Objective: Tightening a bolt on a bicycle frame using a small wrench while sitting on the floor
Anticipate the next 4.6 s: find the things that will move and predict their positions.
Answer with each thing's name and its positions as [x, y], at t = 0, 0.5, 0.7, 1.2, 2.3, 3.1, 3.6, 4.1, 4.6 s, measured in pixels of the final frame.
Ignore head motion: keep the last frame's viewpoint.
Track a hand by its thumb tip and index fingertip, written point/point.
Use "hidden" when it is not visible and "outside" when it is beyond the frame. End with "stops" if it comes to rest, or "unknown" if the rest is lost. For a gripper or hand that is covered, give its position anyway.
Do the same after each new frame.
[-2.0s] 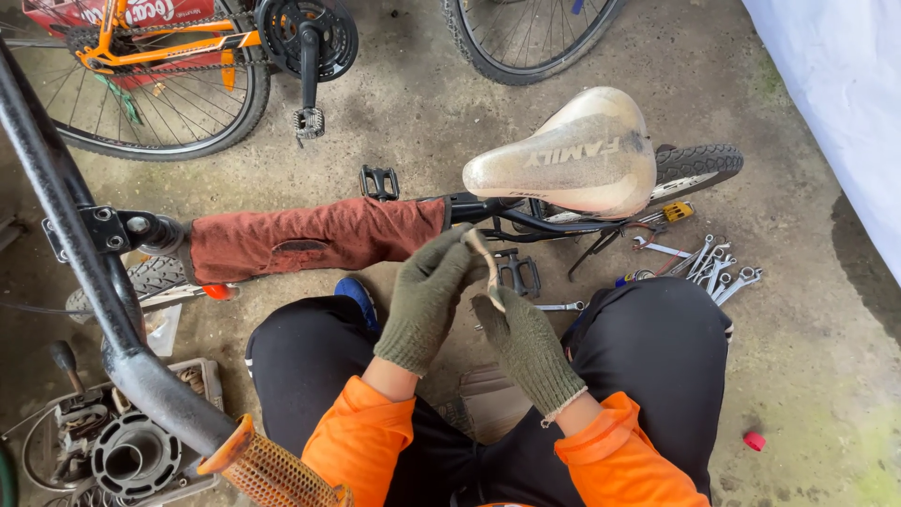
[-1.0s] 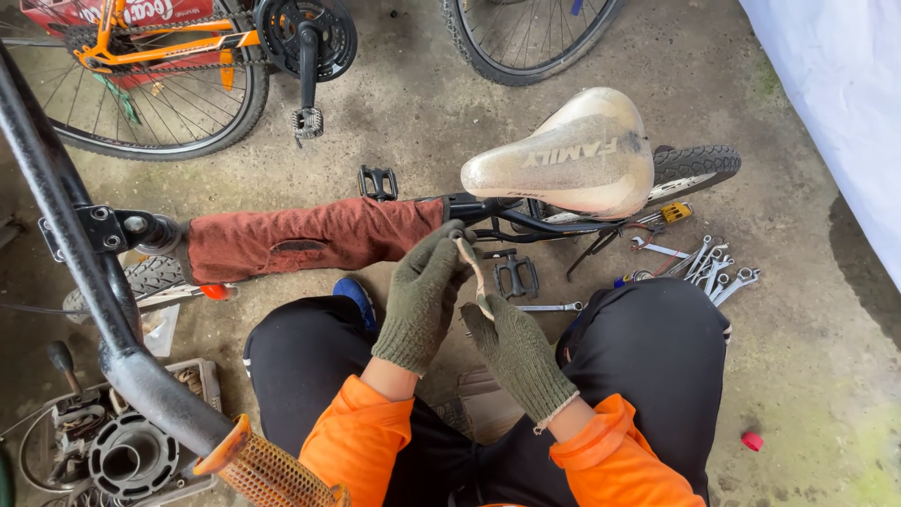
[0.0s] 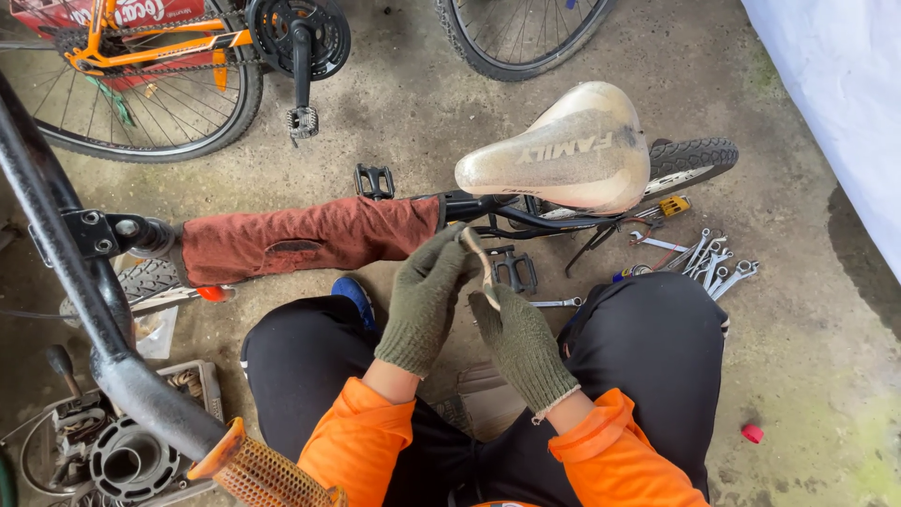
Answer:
left hand: [463, 241]/[465, 227] [467, 244]/[472, 231] [443, 238]/[450, 223] [452, 243]/[458, 225] [454, 239]/[453, 222] [453, 242]/[455, 231] [461, 242]/[466, 227] [462, 249]/[472, 233] [462, 250]/[470, 228]
right hand: [474, 304]/[482, 303] [473, 305]/[484, 308] [470, 313]/[479, 307] [474, 305]/[480, 300] [470, 311]/[478, 306] [451, 319]/[470, 295] [467, 307]/[474, 314] [467, 311]/[476, 291] [455, 321]/[470, 294]

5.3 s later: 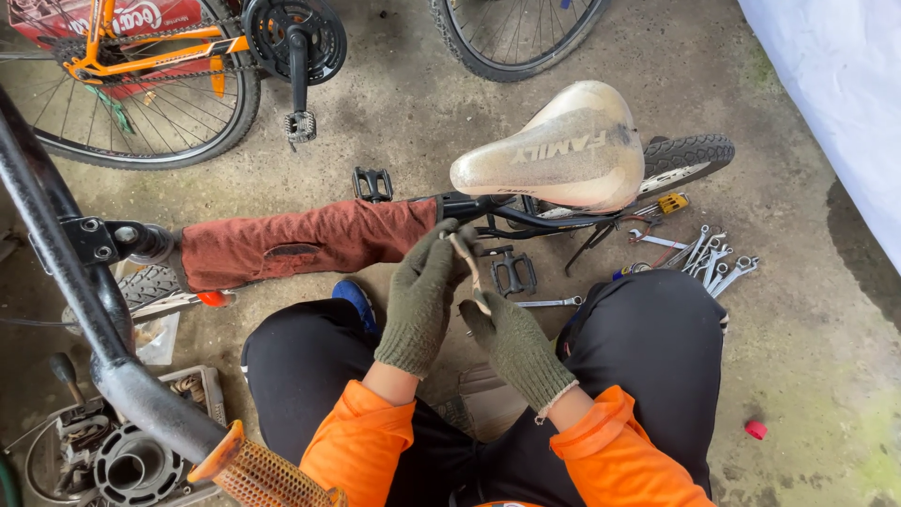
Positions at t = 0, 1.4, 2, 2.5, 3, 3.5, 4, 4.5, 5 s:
curved metal brake arm with bolt: [473, 265] [482, 262] [479, 265] [473, 266] [463, 272] [470, 269] [480, 266] [492, 261] [483, 264]
left hand: [445, 241]/[453, 223] [463, 255]/[468, 239] [464, 245]/[474, 231] [459, 239]/[464, 223] [431, 239]/[443, 223] [440, 242]/[450, 226] [461, 245]/[475, 232] [475, 257]/[480, 240] [465, 248]/[471, 231]
right hand: [463, 309]/[472, 322] [462, 326]/[467, 290] [466, 310]/[473, 315] [461, 312]/[473, 321] [458, 320]/[469, 323] [459, 317]/[470, 322] [453, 337]/[467, 309] [474, 301]/[478, 303] [470, 308]/[479, 315]

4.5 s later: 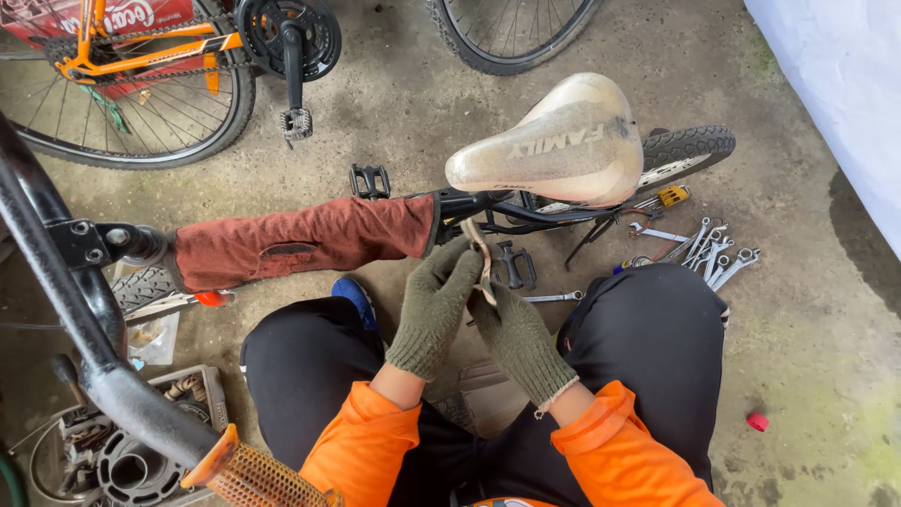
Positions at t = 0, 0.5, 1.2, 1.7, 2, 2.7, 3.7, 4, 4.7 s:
curved metal brake arm with bolt: [486, 258] [477, 261] [465, 266] [471, 264] [475, 262] stops
left hand: [467, 254]/[473, 237] [457, 246]/[463, 228] [432, 239]/[442, 220] [444, 235]/[458, 222] [456, 239]/[466, 226] [460, 245]/[466, 234] [459, 246]/[470, 234] [430, 240]/[438, 226] [450, 239]/[453, 233]
right hand: [468, 299]/[473, 300] [464, 306]/[475, 313] [458, 311]/[470, 316] [464, 310]/[472, 309] [467, 309]/[474, 309] [464, 304]/[466, 304] [473, 306]/[484, 282] [470, 302]/[480, 299] [472, 304]/[481, 293]

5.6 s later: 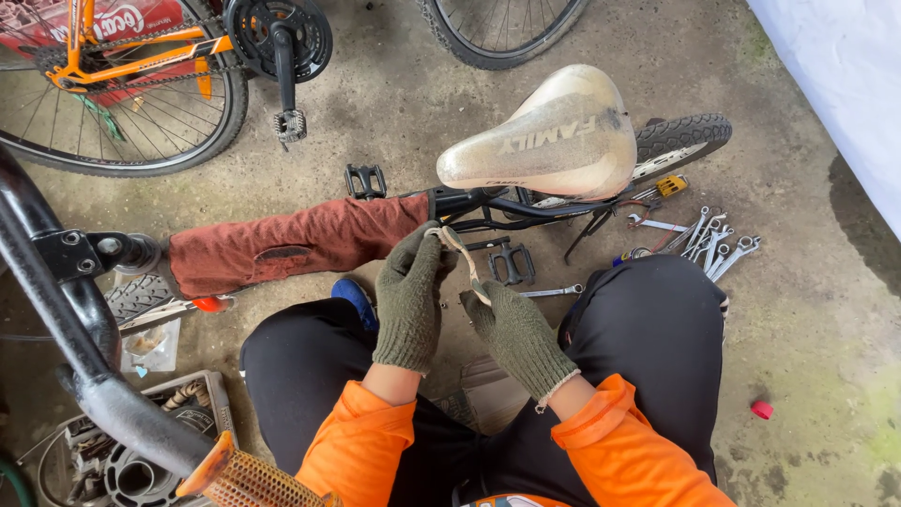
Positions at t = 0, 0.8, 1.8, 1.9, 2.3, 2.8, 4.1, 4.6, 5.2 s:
left hand: [434, 233]/[437, 227] [444, 235]/[445, 225] [433, 236]/[436, 228] [445, 241]/[448, 234] [445, 241]/[447, 231] [443, 239]/[444, 231] [466, 251]/[467, 236] [442, 242]/[440, 223] [442, 238]/[437, 218]

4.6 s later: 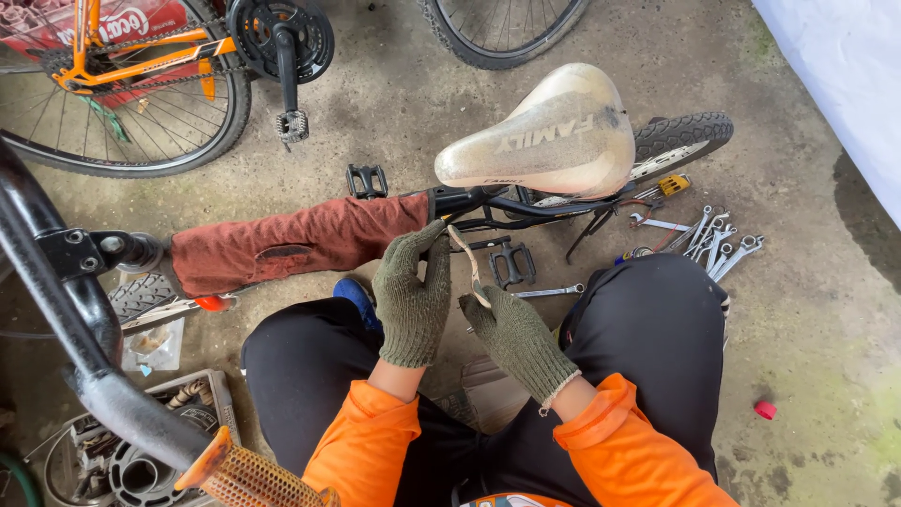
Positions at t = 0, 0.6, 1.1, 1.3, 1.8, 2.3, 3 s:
left hand: [443, 240]/[441, 221] [443, 236]/[438, 215] [458, 244]/[455, 229] [436, 236]/[433, 223] [446, 234]/[444, 227] [452, 230]/[451, 227] [456, 233]/[462, 233]

